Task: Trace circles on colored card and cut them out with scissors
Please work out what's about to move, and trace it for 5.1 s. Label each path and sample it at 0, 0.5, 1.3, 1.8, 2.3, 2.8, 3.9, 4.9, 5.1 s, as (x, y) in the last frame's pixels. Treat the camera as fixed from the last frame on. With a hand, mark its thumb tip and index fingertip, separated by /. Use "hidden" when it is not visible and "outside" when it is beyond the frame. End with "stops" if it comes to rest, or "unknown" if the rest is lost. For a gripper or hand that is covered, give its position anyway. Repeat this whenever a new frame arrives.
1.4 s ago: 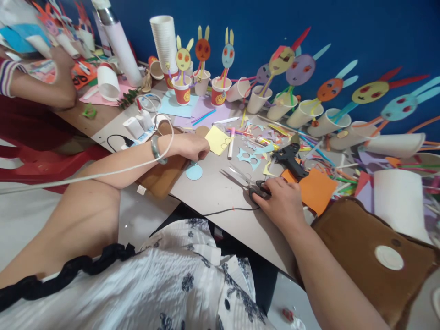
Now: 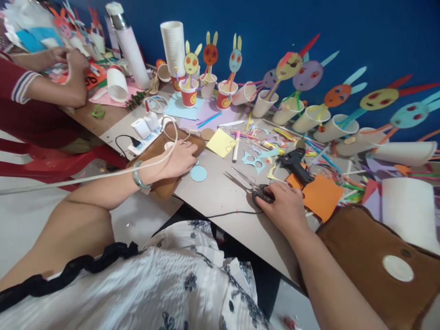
brown hot water bag: (169, 165) (169, 165) (169, 165) (170, 162) (171, 162) (169, 156) (170, 164) (176, 167) (176, 167)
left hand: (194, 162)/(189, 164) (190, 162)/(194, 158) (192, 165)/(184, 167) (177, 147)/(173, 151) (178, 143)/(175, 147) (171, 135)/(169, 141) (194, 157)/(200, 153) (201, 152)/(199, 155) (200, 153)/(199, 156)

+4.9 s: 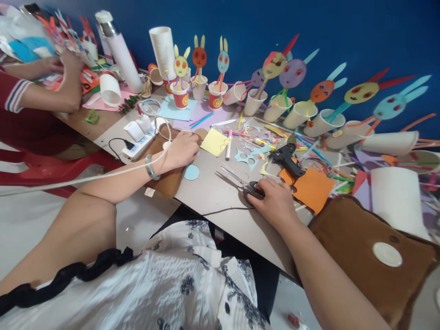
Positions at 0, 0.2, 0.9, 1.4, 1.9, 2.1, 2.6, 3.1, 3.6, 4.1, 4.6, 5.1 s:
left hand: (194, 152)/(193, 155) (193, 153)/(193, 156) (238, 146)/(243, 148) (243, 144)/(245, 146) (245, 143)/(250, 144) (245, 140)/(252, 139) (251, 147)/(253, 146) (249, 141)/(253, 142) (243, 143)/(244, 143) (203, 159)/(204, 160) (196, 150)/(198, 151) (192, 156)/(186, 158)

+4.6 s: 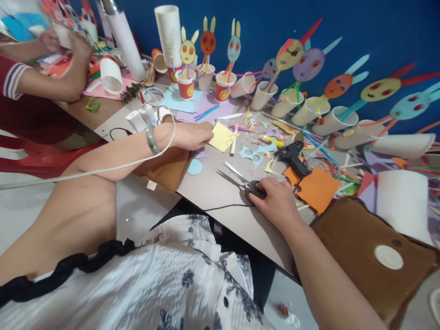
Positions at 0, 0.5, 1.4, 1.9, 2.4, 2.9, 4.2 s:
left hand: (201, 144)/(202, 145) (196, 150)/(190, 151) (197, 154)/(198, 157) (201, 148)/(199, 153) (202, 150)/(208, 152) (195, 152)/(199, 158) (188, 149)/(195, 156)

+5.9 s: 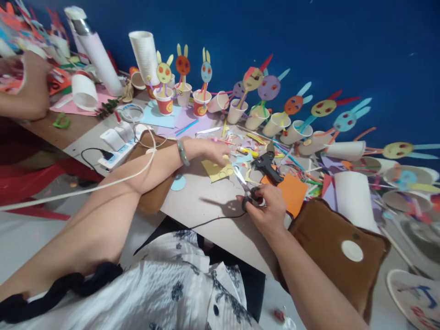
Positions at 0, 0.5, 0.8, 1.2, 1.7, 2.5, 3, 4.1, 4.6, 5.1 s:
black-handled scissors: (247, 192) (247, 191) (252, 187) (278, 181) (276, 186) (285, 185) (281, 187) (267, 185) stops
yellow card with traced circles: (218, 169) (215, 168) (232, 156) (249, 152) (254, 160) (268, 146) (261, 148) (252, 139) (252, 140) (252, 145)
left hand: (222, 164)/(223, 164) (217, 170)/(220, 171) (231, 161)/(230, 160) (247, 162)/(244, 158) (254, 172)/(248, 167) (265, 169)/(254, 172) (268, 176)/(262, 180) (263, 171)/(268, 162) (267, 174)/(271, 164) (270, 177)/(272, 173)
right hand: (241, 193)/(255, 202) (240, 192)/(253, 201) (242, 190)/(257, 200) (261, 182)/(258, 184) (255, 186)/(260, 191) (263, 182)/(267, 191) (260, 186)/(259, 193) (251, 188)/(250, 191) (253, 188)/(252, 195) (255, 189)/(251, 194)

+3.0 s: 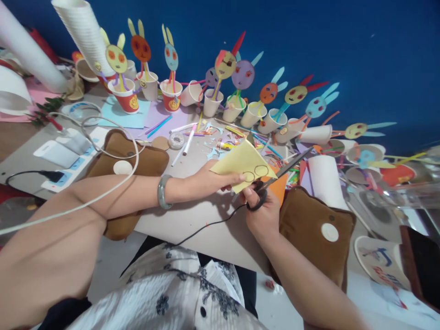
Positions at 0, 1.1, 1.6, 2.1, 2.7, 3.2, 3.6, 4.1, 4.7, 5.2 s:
black-handled scissors: (265, 185) (252, 187) (252, 187) (254, 187) stops
yellow card with traced circles: (243, 166) (239, 158) (239, 161) (238, 165) (238, 164) (237, 162) (236, 161) (236, 156) (236, 152) (236, 149)
left hand: (252, 178)/(246, 181) (246, 173)/(250, 161) (251, 178)/(254, 163) (254, 180)/(255, 172) (250, 180)/(254, 168) (249, 179)/(251, 171) (248, 178)/(247, 176) (247, 172)/(249, 166) (247, 167)/(238, 174) (247, 167)/(240, 168)
right hand: (244, 187)/(244, 194) (235, 195)/(235, 193) (238, 194)/(238, 198) (240, 195)/(236, 196) (242, 196)/(239, 198) (241, 196)/(241, 202) (243, 197)/(242, 202) stops

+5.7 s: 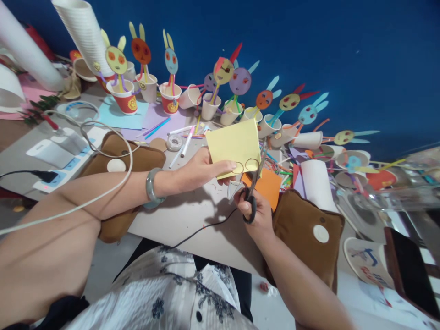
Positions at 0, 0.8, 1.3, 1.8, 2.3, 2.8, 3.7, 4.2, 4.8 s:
left hand: (246, 165)/(238, 167) (242, 153)/(236, 160) (249, 169)/(238, 176) (259, 184)/(242, 184) (242, 162)/(237, 171) (237, 168)/(234, 176) (239, 171)/(234, 176) (237, 170)/(232, 176) (242, 172)/(231, 175)
right hand: (239, 201)/(243, 207) (237, 199)/(240, 206) (238, 198)/(240, 206) (234, 200)/(233, 202) (229, 201)/(235, 208) (229, 205)/(234, 205) (231, 202)/(235, 205) stops

